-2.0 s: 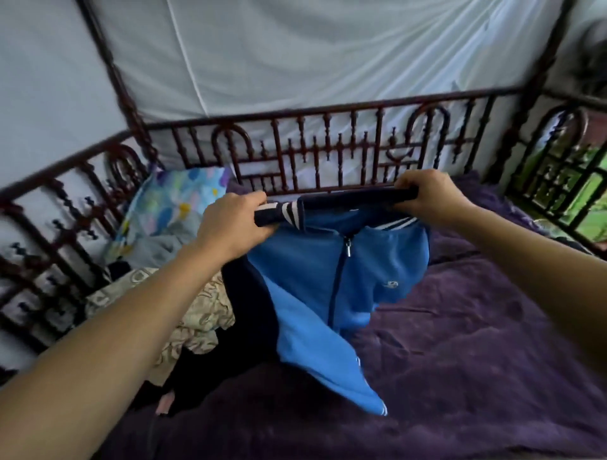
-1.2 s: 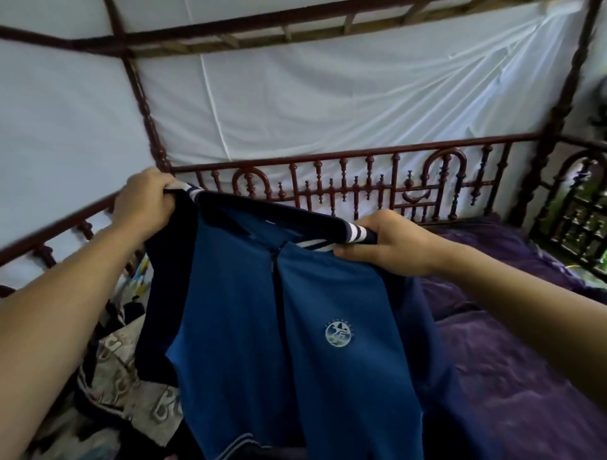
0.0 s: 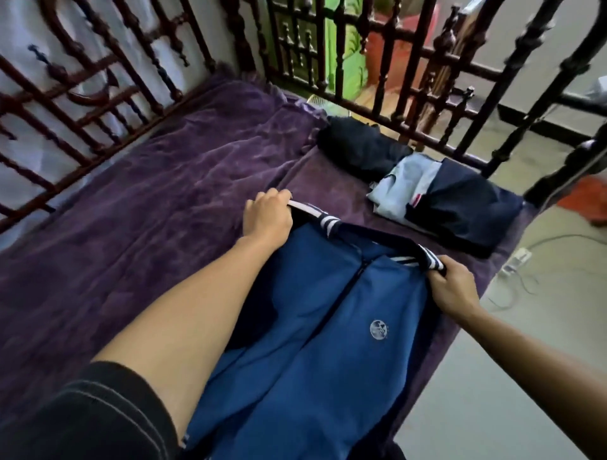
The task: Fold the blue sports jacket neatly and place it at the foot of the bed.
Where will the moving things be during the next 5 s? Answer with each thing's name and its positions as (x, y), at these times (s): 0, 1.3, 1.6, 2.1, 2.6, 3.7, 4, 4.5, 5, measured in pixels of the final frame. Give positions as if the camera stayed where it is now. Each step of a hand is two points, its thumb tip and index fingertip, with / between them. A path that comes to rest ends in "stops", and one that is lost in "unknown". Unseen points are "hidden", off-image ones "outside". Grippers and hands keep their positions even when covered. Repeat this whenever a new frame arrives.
blue sports jacket: (318, 337) (312, 310) (311, 305) (307, 312) (312, 313) (323, 351) (314, 331) (313, 315) (319, 328)
left hand: (281, 204)/(287, 197) (205, 337)/(179, 338) (215, 340)/(200, 331) (186, 349)/(174, 359) (252, 446)/(231, 453) outside (275, 458)/(263, 450) outside/(284, 428) outside/(293, 454)
right hand: (431, 272)/(422, 267) (267, 199)/(270, 202) (278, 233)/(268, 219) (291, 281)/(279, 265) (345, 352)/(332, 333) (413, 421)/(434, 394) (352, 339)/(355, 330) (392, 356)/(366, 321) (393, 369)/(376, 344)

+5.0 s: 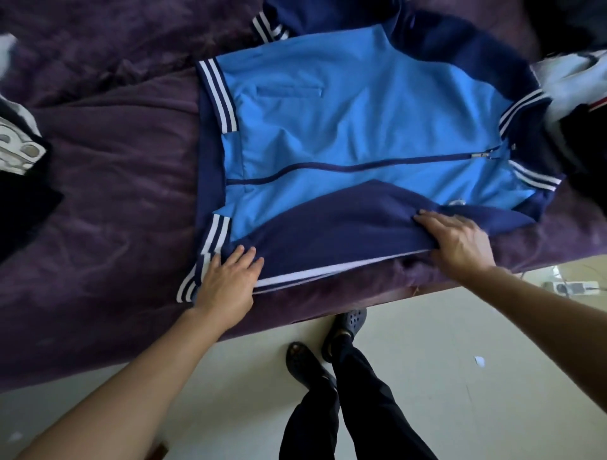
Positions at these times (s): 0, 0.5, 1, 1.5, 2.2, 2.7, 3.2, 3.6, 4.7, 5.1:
blue sports jacket: (365, 161) (359, 176) (360, 147) (358, 143) (363, 156) (366, 143) (363, 162) (362, 140) (357, 157) (363, 162)
left hand: (239, 279)/(261, 249) (220, 241)/(224, 245) (226, 107)/(227, 108) (262, 127)/(259, 107) (290, 61)/(287, 51) (290, 72)/(294, 51) (284, 136)/(271, 115) (218, 139)/(220, 118) (270, 155)/(258, 119) (366, 164)/(383, 141)
right hand: (415, 251)/(416, 218) (453, 202)/(449, 199) (435, 58)/(434, 50) (403, 70)/(403, 77) (409, 158)/(388, 132) (414, 123)/(403, 104) (408, 177)/(390, 157) (396, 131)/(382, 120) (397, 105)/(402, 85) (485, 115)/(490, 116)

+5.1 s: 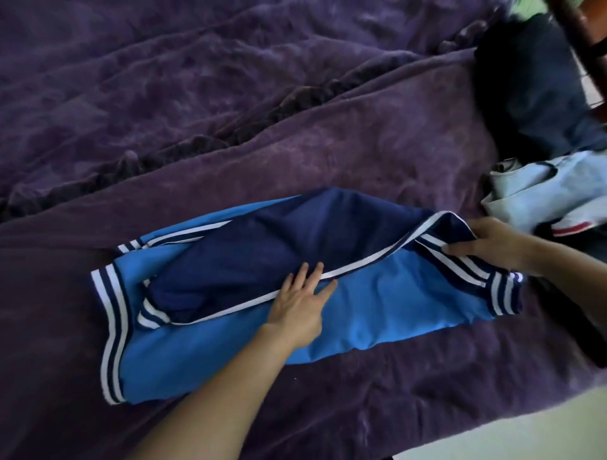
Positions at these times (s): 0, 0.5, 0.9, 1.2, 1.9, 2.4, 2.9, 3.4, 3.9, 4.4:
blue sports jacket: (318, 280) (253, 297) (244, 294) (257, 289) (189, 306) (153, 319) (168, 323) (179, 314) (226, 323) outside
left hand: (317, 302)/(335, 270) (222, 289)/(231, 286) (312, 314)/(296, 267) (277, 328)/(281, 265) (158, 353)/(155, 324) (141, 369)/(146, 328) (111, 373)/(133, 348) (155, 308)/(125, 293) (191, 300)/(161, 265) (569, 175)/(524, 133)
right hand: (442, 253)/(448, 251) (265, 228)/(262, 218) (333, 371)/(314, 323) (355, 272)/(374, 233) (196, 298)/(195, 245) (153, 261)/(147, 229) (121, 289)/(124, 254) (188, 294)/(215, 252) (241, 289)/(269, 237) outside

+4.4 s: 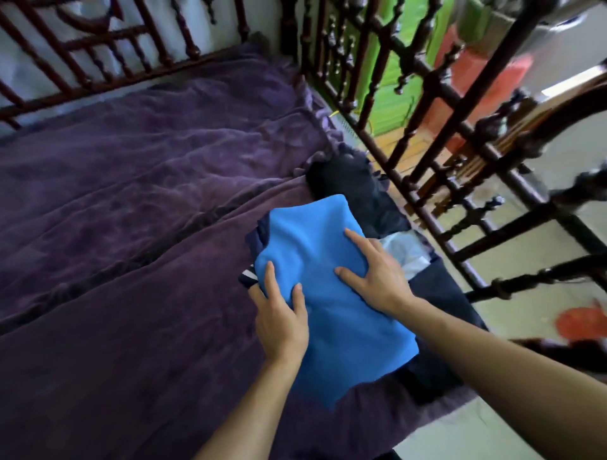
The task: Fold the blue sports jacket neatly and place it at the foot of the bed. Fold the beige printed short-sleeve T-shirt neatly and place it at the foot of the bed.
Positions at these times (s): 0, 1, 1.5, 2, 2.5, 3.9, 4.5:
blue sports jacket: (327, 294) (379, 225) (378, 223) (378, 223) hidden hidden hidden
left hand: (299, 283)/(271, 262) (352, 206)/(348, 185) (334, 228)/(329, 211) outside outside outside outside
right hand: (337, 267)/(347, 228) (367, 210)/(368, 185) (369, 216)/(369, 197) (198, 395)/(198, 378) outside outside outside

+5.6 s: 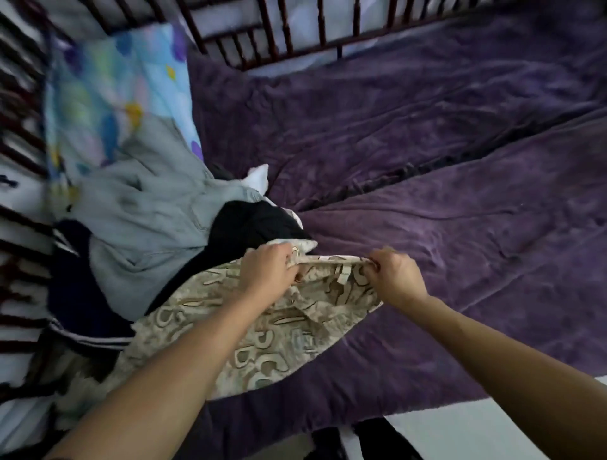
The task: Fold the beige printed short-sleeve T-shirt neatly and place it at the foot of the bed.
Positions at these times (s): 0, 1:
beige letter-printed short-sleeve shirt: (266, 322) (287, 218)

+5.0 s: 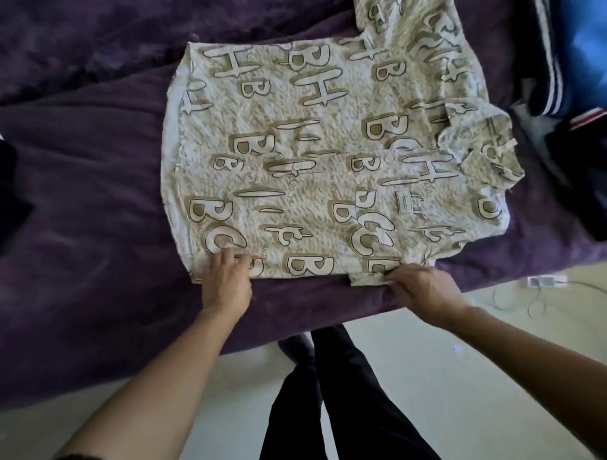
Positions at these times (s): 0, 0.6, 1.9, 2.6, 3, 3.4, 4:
beige letter-printed short-sleeve shirt: (332, 156) (327, 162) (360, 93) (351, 96) (347, 93) (342, 113) (344, 55)
left hand: (243, 278)/(248, 257) (218, 268)/(230, 254) (180, 51)/(161, 34) (253, 111)/(244, 90) (339, 57)/(346, 34) (366, 91)/(374, 68) (293, 77)/(295, 64)
right hand: (396, 290)/(390, 286) (409, 208)/(427, 214) outside outside (440, 71)/(423, 62) (468, 66)/(485, 68) (399, 49)/(380, 25)

